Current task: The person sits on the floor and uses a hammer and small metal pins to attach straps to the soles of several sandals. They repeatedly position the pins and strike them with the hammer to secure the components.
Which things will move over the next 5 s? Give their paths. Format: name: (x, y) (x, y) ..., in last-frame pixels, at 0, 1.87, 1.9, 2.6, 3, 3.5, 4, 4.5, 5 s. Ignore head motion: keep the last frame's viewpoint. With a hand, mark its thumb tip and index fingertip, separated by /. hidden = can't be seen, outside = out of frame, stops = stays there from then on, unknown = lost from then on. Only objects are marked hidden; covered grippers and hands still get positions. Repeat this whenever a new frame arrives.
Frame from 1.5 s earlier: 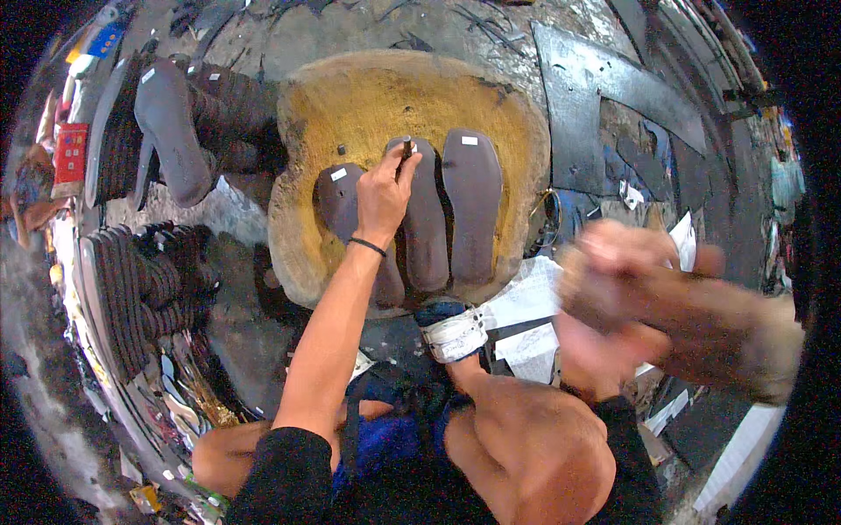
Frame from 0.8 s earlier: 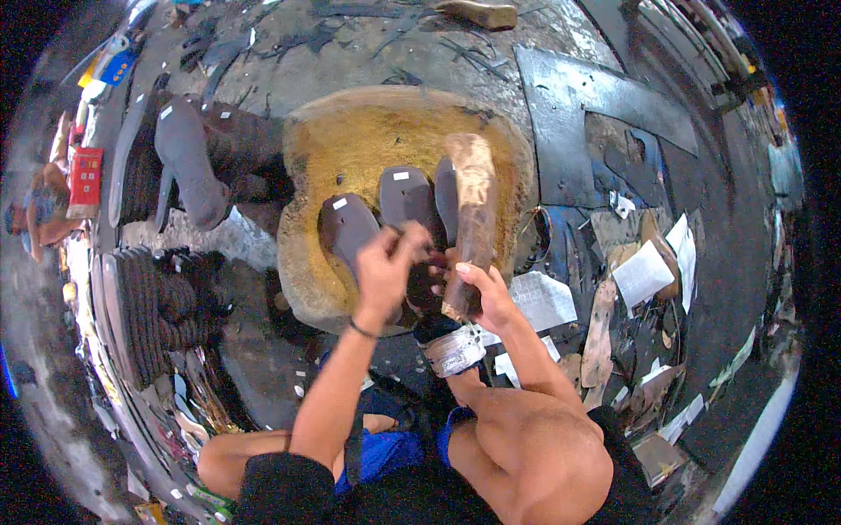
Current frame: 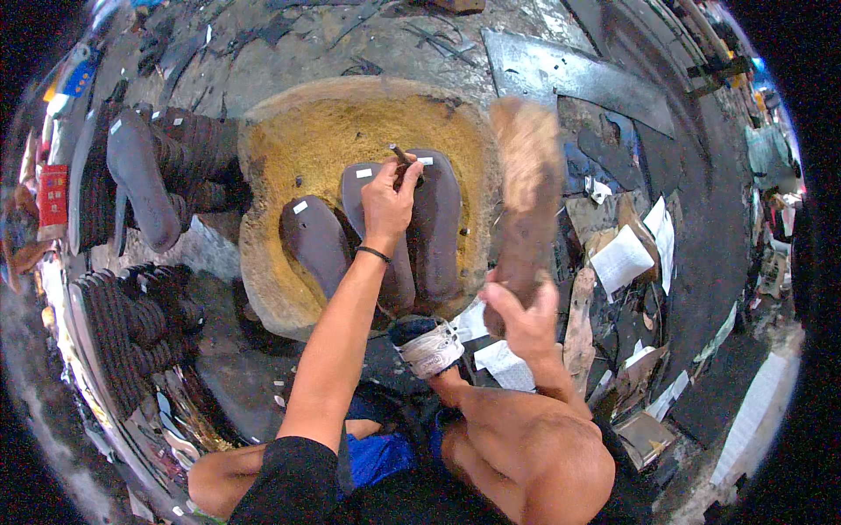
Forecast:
wooden club mallet: (523, 210) (446, 190) (453, 188) (427, 238) (462, 251) (533, 278) (549, 276) (546, 257) (499, 256)
thin metal punch: (403, 157) (421, 266) (424, 264) (322, 297) (245, 319) (411, 223) (445, 213) (454, 228) (443, 283)
brown sandal sole: (438, 226) (402, 223) (408, 221) (442, 202) stops
left hand: (422, 165)/(416, 159) (423, 278)/(411, 260) (426, 274)/(414, 257) (318, 301)/(318, 295) (253, 313)/(247, 309) (429, 222)/(426, 210) (459, 221)/(450, 212) (463, 235)/(456, 223) (458, 280)/(456, 269)
right hand: (496, 287)/(510, 262) (438, 246)/(454, 230) (442, 245)/(458, 229) (412, 300)/(416, 282) (454, 305)/(458, 296) (506, 335)/(510, 327) (518, 347)/(530, 327) (514, 326)/(510, 309) (483, 298)/(473, 288)

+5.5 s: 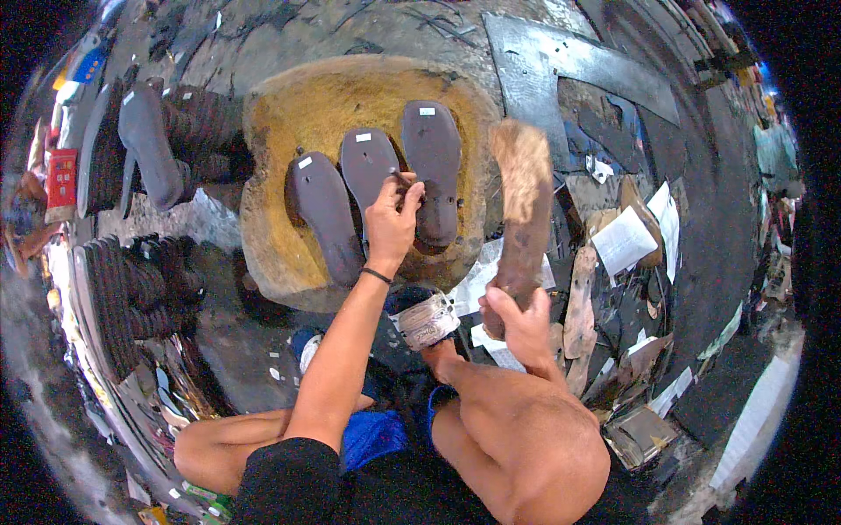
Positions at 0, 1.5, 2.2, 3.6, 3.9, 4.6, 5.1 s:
wooden club mallet: (522, 223) (642, 371) (425, 243) (384, 260) (394, 253) (365, 296) (403, 288)
thin metal punch: (399, 185) (383, 207) (394, 272) (372, 214) (365, 214) (230, 288) (316, 232)
left hand: (419, 186)/(414, 179) (395, 214)/(388, 203) (397, 263)/(399, 261) (380, 219)/(368, 215) (380, 214)/(367, 214) (237, 280)/(232, 279) (317, 229)/(314, 218)
right hand: (495, 289)/(501, 271) (568, 350)/(584, 258) (432, 273)/(426, 269) (426, 280)/(425, 279) (428, 281)/(427, 275) (444, 289)/(447, 287) (457, 307)/(461, 296)

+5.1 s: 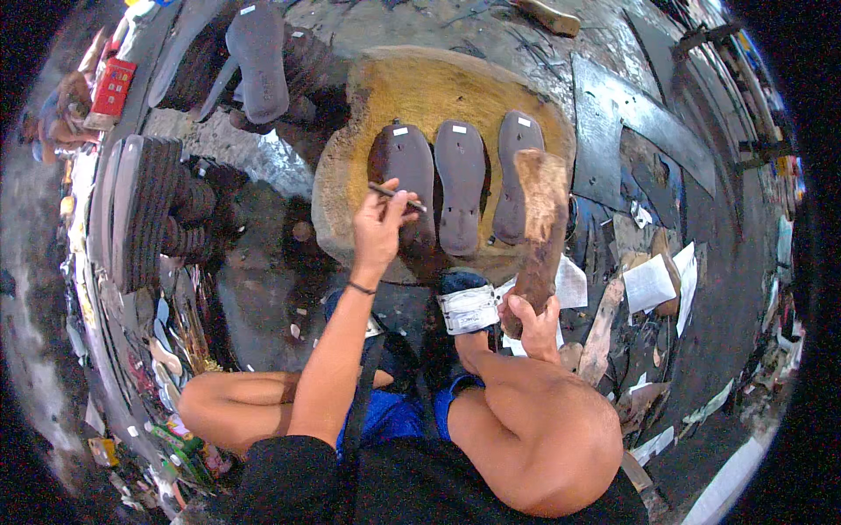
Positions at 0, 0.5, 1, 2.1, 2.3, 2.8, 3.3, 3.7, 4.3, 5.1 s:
wooden club mallet: (540, 236) (536, 227) (489, 228) (505, 208) (629, 196) (572, 235) (586, 272) stops
thin metal punch: (396, 197) (411, 195) (434, 209) (384, 198) (390, 199) (386, 199) (320, 214) (242, 64) (227, 56) (211, 47)
brown sandal sole: (411, 181) (411, 181) (411, 181) (411, 181) (411, 181) (411, 181) (411, 181) (411, 181) (565, 163) hidden
brown sandal sole: (460, 186) (460, 186) (460, 186) (460, 186) (460, 186) (460, 186) (460, 186) (442, 179) (569, 161) hidden
brown sandal sole: (514, 175) (514, 175) (514, 175) (514, 175) (514, 175) (514, 175) (513, 167) (454, 171) (563, 161) (636, 157)
brown sandal sole: (259, 60) (259, 60) (259, 60) (259, 60) (259, 60) (259, 60) (259, 60) (252, 50) (299, 71) (526, 185)
brown sandal sole: hidden hidden hidden hidden hidden hidden hidden (213, 88) (213, 88) (248, 45)
left hand: (399, 194)/(395, 184) (428, 202)/(422, 192) (431, 209)/(420, 201) (398, 201)/(395, 195) (401, 208)/(395, 200) (400, 197)/(399, 203) (341, 208)/(343, 202) (279, 85)/(243, 80) (295, 41)/(254, 48) (256, 76)/(225, 68)
right hand: (511, 299)/(515, 291) (515, 298)/(519, 280) (483, 299)/(479, 279) (485, 279)/(492, 267) (543, 265)/(549, 189) (542, 280)/(541, 281) (489, 236)/(509, 195) (435, 245)/(458, 199) (541, 225)/(577, 187) (524, 204)/(550, 190)

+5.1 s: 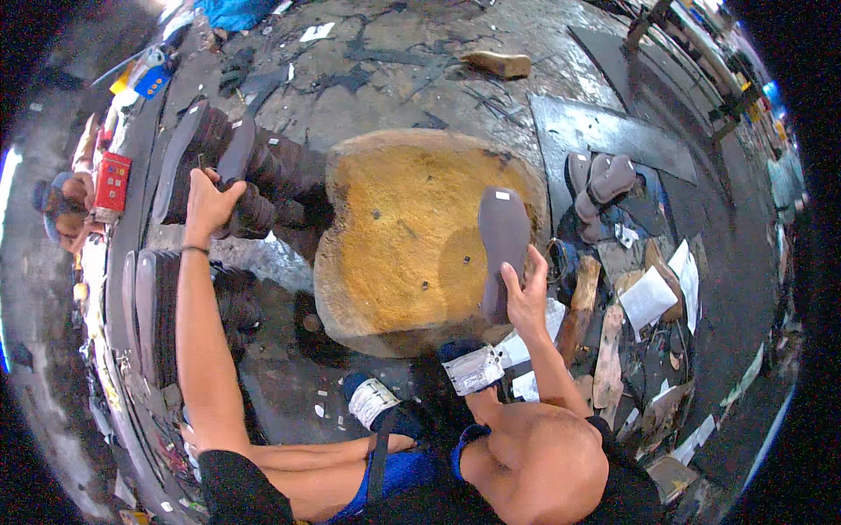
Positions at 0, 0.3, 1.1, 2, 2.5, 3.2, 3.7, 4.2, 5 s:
wooden club mallet: (578, 308) (578, 308) (581, 310) (525, 271) (597, 290) (463, 261) (529, 258) (485, 256) (540, 310)
thin metal punch: (201, 163) (393, 280) (297, 326) (372, 239) (383, 232) (413, 284) (433, 211) (435, 236) (438, 281)
brown sandal sole: (503, 249) (451, 254) (458, 263) stops
brown sandal sole: (234, 160) (397, 262) (406, 270) stops
left hand: (246, 188)/(218, 182) (430, 292)/(398, 290) (302, 320)/(297, 319) (382, 234)/(380, 231) (394, 239)/(388, 236) (422, 276)/(424, 274) (444, 209)/(442, 206) (459, 232)/(452, 227) (445, 280)/(444, 272)
right hand: (505, 267)/(529, 246) (467, 282)/(489, 254) (561, 337)/(591, 323) (509, 334)/(514, 316) (493, 318)/(503, 267) (459, 295)/(454, 296) (508, 306)/(516, 297) (492, 296)/(498, 279) (516, 349)/(520, 340)

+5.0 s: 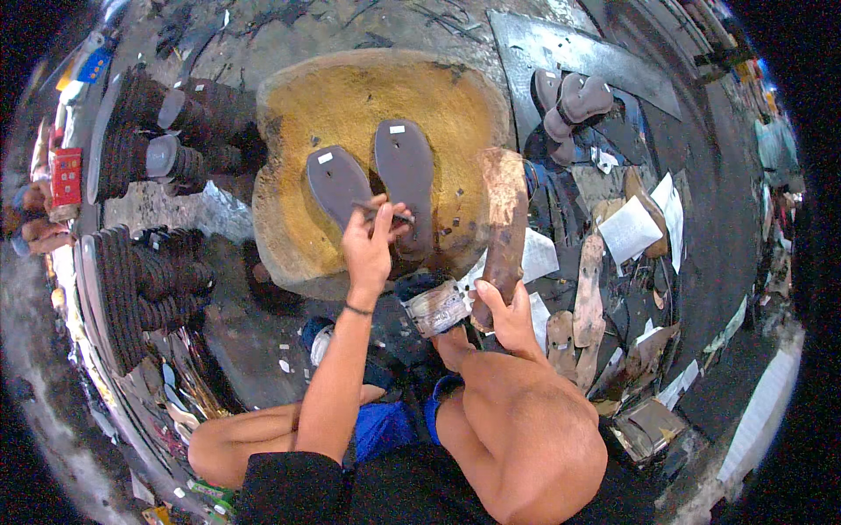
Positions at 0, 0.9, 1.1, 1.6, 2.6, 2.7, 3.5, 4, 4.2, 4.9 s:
wooden club mallet: (503, 236) (509, 212) (484, 222) (489, 220) (439, 227) (444, 231) (636, 314) (424, 220) (418, 230) (420, 196)
thin metal punch: (381, 211) (410, 203) (402, 225) (372, 201) (378, 275) (367, 267) (370, 217) (338, 240) (379, 280) (332, 227)
left hand: (389, 209)/(388, 201) (422, 203)/(407, 205) (418, 222)/(415, 221) (383, 197)/(380, 194) (387, 268)/(386, 256) (374, 263)/(374, 251) (380, 229)/(375, 223) (349, 234)/(355, 235) (392, 280)/(394, 273) (343, 226)/(344, 221)
right hand: (478, 283)/(483, 272) (488, 272)/(480, 265) (474, 261)/(458, 259) (473, 276)/(477, 265) (443, 278)/(440, 274) (447, 279)/(445, 275) (463, 296)/(463, 251) (430, 268)/(424, 266) (418, 278)/(418, 272) (429, 272)/(436, 258)

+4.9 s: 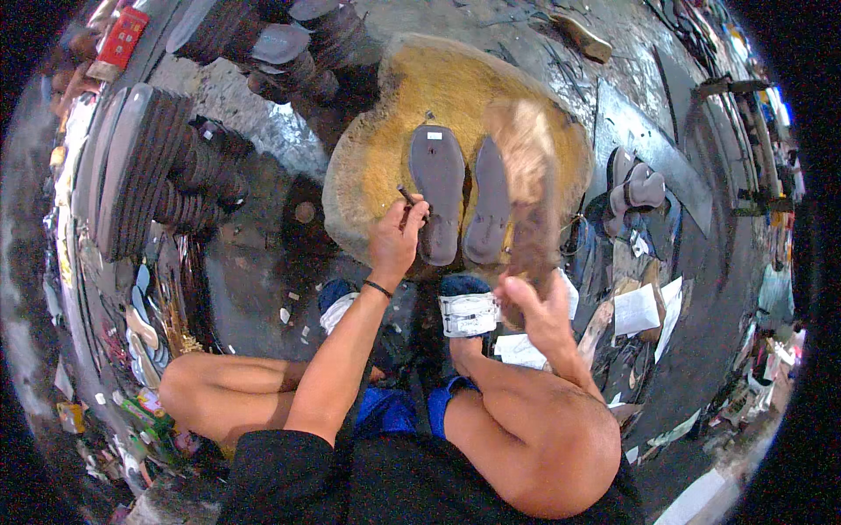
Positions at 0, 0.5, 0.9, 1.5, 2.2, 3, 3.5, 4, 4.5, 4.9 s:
wooden club mallet: (530, 213) (499, 230) (578, 283) (584, 300) (584, 300) (584, 300) (584, 300) (584, 300) (592, 280) (515, 225)
thin metal punch: (410, 201) (426, 214) (347, 192) (373, 178) (413, 160) (377, 206) (324, 214) (278, 205) (376, 141) (390, 141)
brown sandal sole: (489, 199) (489, 199) (489, 199) (438, 180) (609, 154) stops
brown sandal sole: (438, 193) (438, 193) (438, 193) (432, 189) (625, 188) stops
brown sandal sole: hidden hidden hidden outside (476, 170) (502, 191) (513, 198) stops
brown sandal sole: hidden hidden hidden outside (464, 150) (464, 189) stops
brown sandal sole: hidden hidden hidden (242, 5) (455, 142) (406, 184) (412, 197) stops
left hand: (424, 204)/(422, 200) (436, 207)/(428, 204) (344, 181)/(360, 188) (224, 14)/(192, 8) (461, 187)/(442, 173) (416, 221)/(390, 217) (339, 215)/(332, 204) (288, 203)/(282, 202) (385, 139)/(377, 128) (400, 139)/(394, 132)
right hand: (509, 279)/(512, 270) (508, 309)/(508, 299) (551, 308)/(587, 290) (431, 260)/(449, 218) (479, 212)/(476, 184) (486, 241)/(520, 211) (497, 264)/(493, 270) (551, 323)/(588, 317) (575, 310)/(580, 301) (497, 280)/(521, 255)

